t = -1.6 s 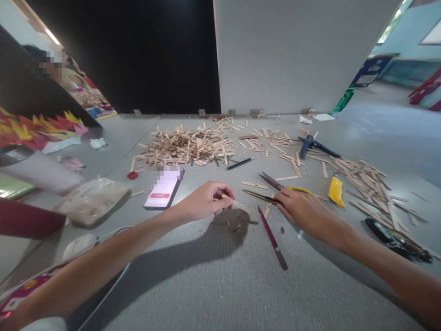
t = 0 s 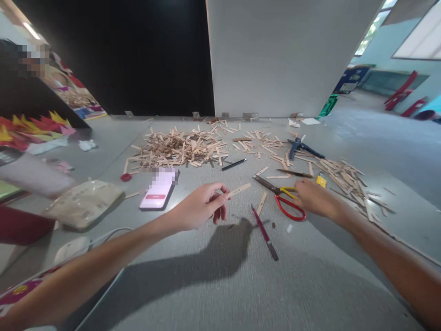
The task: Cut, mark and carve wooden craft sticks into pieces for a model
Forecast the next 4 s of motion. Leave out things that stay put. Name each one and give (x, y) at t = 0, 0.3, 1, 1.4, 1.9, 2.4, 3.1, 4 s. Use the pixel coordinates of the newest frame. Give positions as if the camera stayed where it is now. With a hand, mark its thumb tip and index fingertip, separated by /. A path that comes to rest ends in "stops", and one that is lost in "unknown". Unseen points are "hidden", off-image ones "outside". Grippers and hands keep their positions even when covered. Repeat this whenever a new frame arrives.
red and yellow handled scissors: (278, 192) (288, 192) (299, 235) (289, 260) (287, 259) (288, 260) (285, 254) (289, 259)
notched wooden craft stick: (236, 192) (250, 186) (263, 180) (285, 230) (286, 234) (285, 233) (284, 227) (283, 228)
left hand: (232, 196)/(228, 204) (238, 197)/(233, 212) (245, 193)/(248, 208) (268, 239)/(264, 263) (273, 241)/(273, 267) (269, 239)/(266, 263) (268, 233)/(269, 255) (272, 228)/(271, 256)
right hand: (293, 196)/(295, 198) (289, 200)/(296, 201) (317, 272)/(271, 241) (297, 321)/(258, 244) (286, 288)/(263, 251) (285, 277)/(259, 264) (287, 277)/(266, 275) (303, 300)/(265, 259)

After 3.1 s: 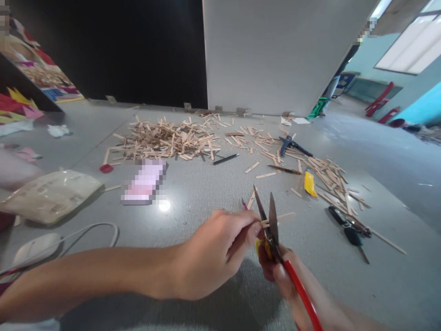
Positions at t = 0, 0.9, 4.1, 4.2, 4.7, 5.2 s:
notched wooden craft stick: (274, 220) (273, 220) (270, 224) (270, 224) (269, 223) (263, 198)
left hand: (257, 225)/(258, 247) (262, 220)/(260, 248) (259, 230)/(254, 252) (258, 229)/(256, 251) (256, 226)/(249, 249) (248, 203)/(246, 227)
right hand: (275, 267)/(254, 267) (289, 289)/(254, 252) (277, 280)/(251, 242) (274, 275)/(248, 249) unknown

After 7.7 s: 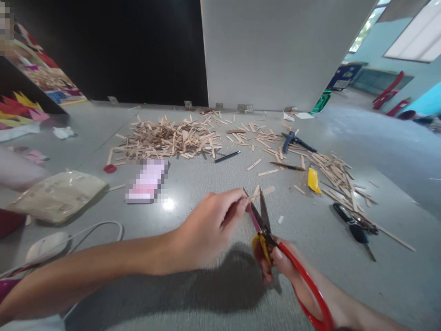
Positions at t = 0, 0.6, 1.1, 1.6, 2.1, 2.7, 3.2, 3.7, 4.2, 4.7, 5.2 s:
red and yellow handled scissors: (269, 239) (306, 200) (312, 227) stops
notched wooden craft stick: (258, 195) (255, 179) (240, 177) (234, 169) (222, 156) (226, 157) (227, 158) (234, 166) (234, 166) (238, 166) (230, 189)
left hand: (247, 203)/(243, 222) (233, 188)/(232, 209) (225, 188)/(227, 202) (226, 186)/(226, 191) (220, 170)/(223, 175) (220, 176)/(231, 158) (224, 171)/(226, 170) (220, 173)/(222, 189) (220, 173)/(221, 192) (227, 175)/(232, 191) (237, 187)/(240, 196)
right hand: (271, 248)/(262, 266) (304, 208)/(311, 214) (290, 187)/(284, 191) (249, 171)/(249, 166) (269, 150)/(267, 162) (263, 168)/(257, 182) (273, 154)/(265, 161) (272, 159)/(263, 160) (264, 171)/(255, 167) (267, 157)/(264, 160) (253, 178)/(244, 179)

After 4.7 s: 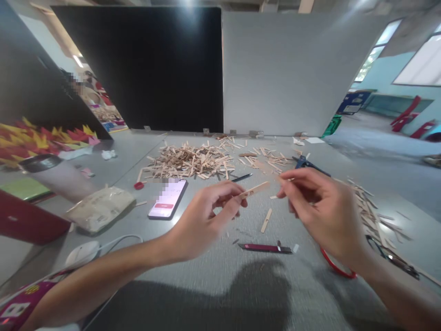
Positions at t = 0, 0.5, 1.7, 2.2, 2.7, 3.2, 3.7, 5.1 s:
notched wooden craft stick: (253, 190) (246, 211) (241, 191) (248, 200) (255, 207) (252, 211) (248, 211) (247, 212)
second wooden craft stick: (270, 172) (257, 207) (257, 202) (254, 205) (247, 211) (241, 215) (240, 217) (251, 218)
left hand: (244, 199)/(247, 213) (252, 210)/(254, 218) (237, 207)/(245, 192) (245, 215)/(252, 196) (260, 217)/(258, 202) (271, 227)/(257, 200) (261, 223)/(249, 212) (266, 228)/(265, 218)
right hand: (278, 184)/(276, 186) (266, 203)/(258, 202) (275, 204)/(273, 218) (263, 205)/(263, 218) (260, 208)/(259, 224) (256, 211)/(256, 227) (259, 212)/(257, 225) (260, 208)/(260, 221)

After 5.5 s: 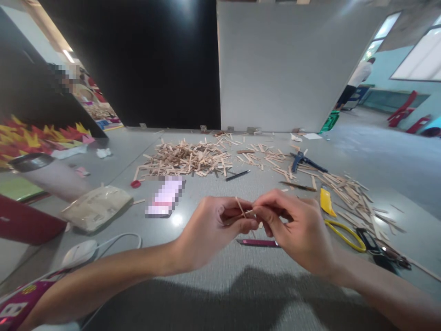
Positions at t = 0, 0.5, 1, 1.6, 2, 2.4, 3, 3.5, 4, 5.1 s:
notched wooden craft stick: (242, 209) (243, 206) (248, 211) (248, 208) (248, 208) (250, 220) (246, 212) (244, 213) (245, 219) (248, 238)
second wooden craft stick: (247, 213) (243, 206) (246, 201) (246, 200) (246, 201) (258, 205) (248, 191) (249, 189) (254, 192) (258, 216)
pale wooden craft stick: (263, 221) (263, 221) (263, 221) (263, 221) (263, 221) (263, 221) (260, 213) (256, 180) (263, 181) (256, 218)
left hand: (264, 225)/(262, 226) (261, 211)/(247, 209) (264, 205)/(248, 197) (268, 212)/(253, 211) (267, 213)/(251, 210) (260, 202)/(250, 218) (247, 194)/(246, 195) (246, 192)/(245, 198) (254, 194)/(249, 201) (257, 216)/(256, 211)
right hand: (255, 206)/(254, 217) (250, 206)/(252, 205) (269, 195)/(260, 202) (260, 199)/(252, 207) (260, 199)/(251, 206) (258, 200)/(248, 197) (257, 205)/(267, 210) (266, 182)/(269, 188) (271, 187)/(274, 193) (263, 215)/(260, 224)

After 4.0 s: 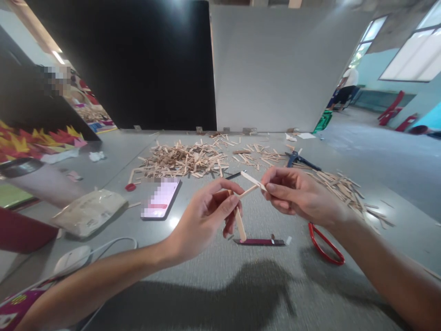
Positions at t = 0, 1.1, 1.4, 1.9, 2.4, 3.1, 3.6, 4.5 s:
notched wooden craft stick: (239, 219) (241, 236) (244, 201) (246, 202) (248, 202) (250, 201) (248, 201) (254, 201)
second wooden craft stick: (247, 191) (251, 215) (245, 200) (256, 200) (240, 205) (246, 213) (244, 214) hidden
pale wooden craft stick: (254, 181) (249, 216) (251, 193) (247, 198) (253, 204) (250, 211) (248, 212) (256, 217)
left hand: (248, 194)/(243, 200) (250, 215)/(249, 210) (243, 194)/(243, 182) (258, 216)/(253, 214) (254, 214)/(249, 217) (259, 218)/(265, 219) (260, 220)/(252, 238) (250, 214)/(250, 207)
right hand: (263, 186)/(267, 192) (256, 214)/(254, 222) (259, 197)/(256, 203) (252, 201)/(256, 210) (252, 207)/(256, 214) (249, 210)/(253, 224) (248, 210)/(252, 224) (256, 208)/(259, 221)

